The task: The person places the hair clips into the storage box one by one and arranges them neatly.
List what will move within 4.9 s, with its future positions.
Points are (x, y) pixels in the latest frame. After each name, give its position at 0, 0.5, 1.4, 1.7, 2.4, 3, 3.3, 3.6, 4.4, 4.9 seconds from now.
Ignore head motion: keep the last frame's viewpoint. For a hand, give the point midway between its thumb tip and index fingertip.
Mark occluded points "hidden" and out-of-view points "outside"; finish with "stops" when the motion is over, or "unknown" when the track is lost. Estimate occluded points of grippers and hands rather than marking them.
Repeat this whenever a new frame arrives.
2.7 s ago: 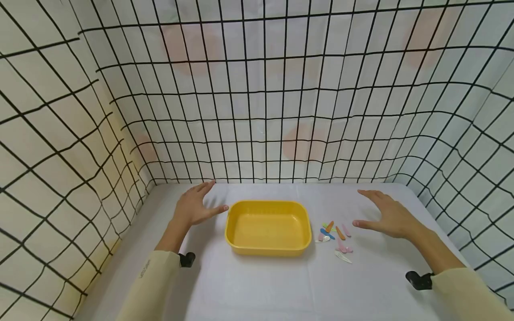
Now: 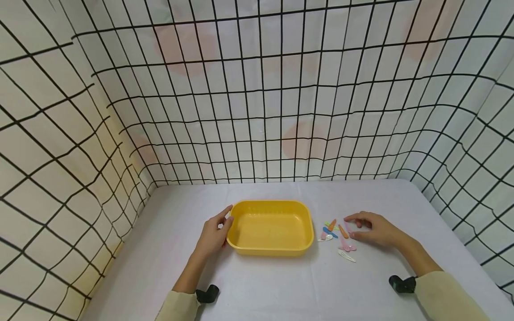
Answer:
light purple-pink hair clip: (349, 229) (349, 229) (348, 228) (349, 227) (346, 221) (331, 213) (317, 209) (303, 210) (272, 215) (254, 220)
right hand: (350, 227) (349, 227) (349, 227) (350, 226) (348, 221) (332, 214) (319, 211) (305, 211) (274, 216) (256, 220)

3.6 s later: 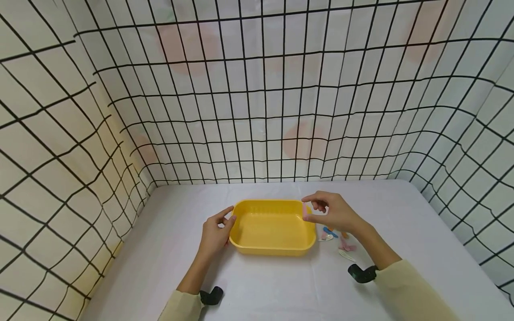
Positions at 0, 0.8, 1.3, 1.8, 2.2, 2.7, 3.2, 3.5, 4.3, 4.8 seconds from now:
light purple-pink hair clip: (304, 210) (273, 215) (255, 220) (247, 223) (243, 227) (242, 230) stops
right hand: (306, 211) (275, 216) (257, 220) (248, 224) (244, 226) (244, 230) (243, 232) (244, 232) (268, 216) (293, 215)

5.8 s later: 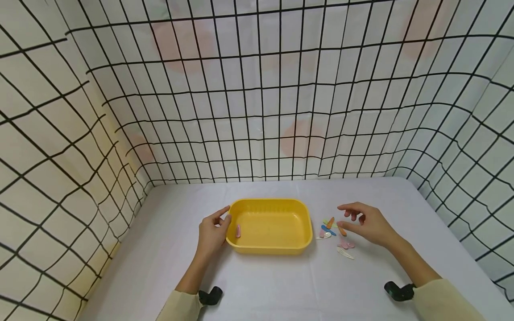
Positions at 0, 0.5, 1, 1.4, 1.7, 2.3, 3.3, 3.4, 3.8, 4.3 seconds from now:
orange hair clip: (342, 231) (342, 231) (342, 231) (342, 231) (342, 231) (341, 229) (344, 227) (344, 227) (343, 225) (339, 218)
right hand: (341, 217) (347, 222) (347, 225) (345, 228) (343, 228) (343, 229) (347, 228) (347, 227) (346, 226) (341, 219)

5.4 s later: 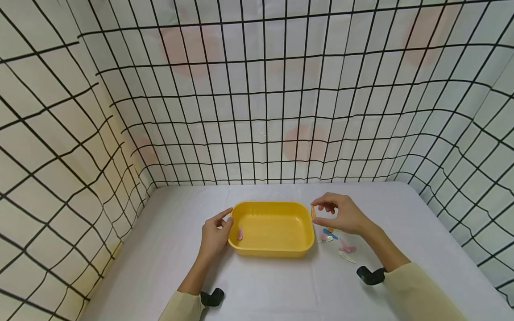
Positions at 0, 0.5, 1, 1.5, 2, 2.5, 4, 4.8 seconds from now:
orange hair clip: (313, 212) (294, 212) (277, 215) (261, 218) (249, 220) (248, 225) (245, 233) (245, 234)
right hand: (315, 214) (297, 213) (279, 216) (264, 219) (252, 221) (251, 226) (248, 234) (269, 218)

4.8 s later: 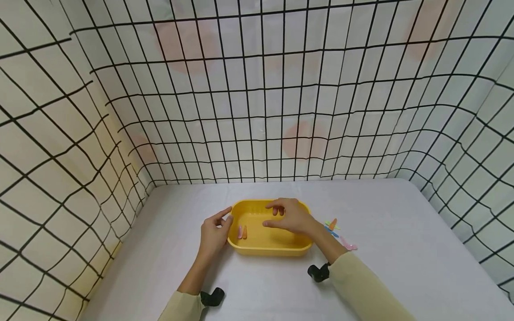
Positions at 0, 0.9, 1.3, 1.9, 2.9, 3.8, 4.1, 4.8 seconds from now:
right hand: (269, 216) (317, 212) (336, 218) (345, 228) (345, 242) (346, 242) (346, 242) (351, 237)

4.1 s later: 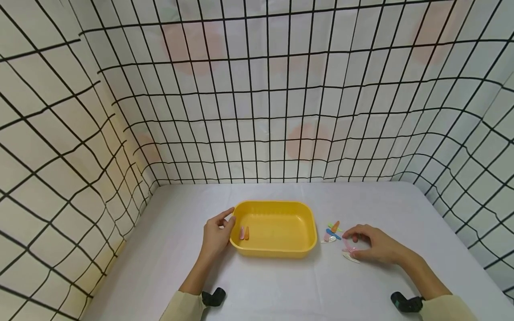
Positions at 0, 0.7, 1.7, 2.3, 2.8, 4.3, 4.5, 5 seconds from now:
pink hair clip: (347, 245) (351, 240) (339, 227) (320, 219) (301, 217) (255, 223) (255, 226) (252, 231)
right hand: (349, 245) (353, 240) (342, 227) (322, 220) (303, 218) (258, 224) (256, 227) (254, 232)

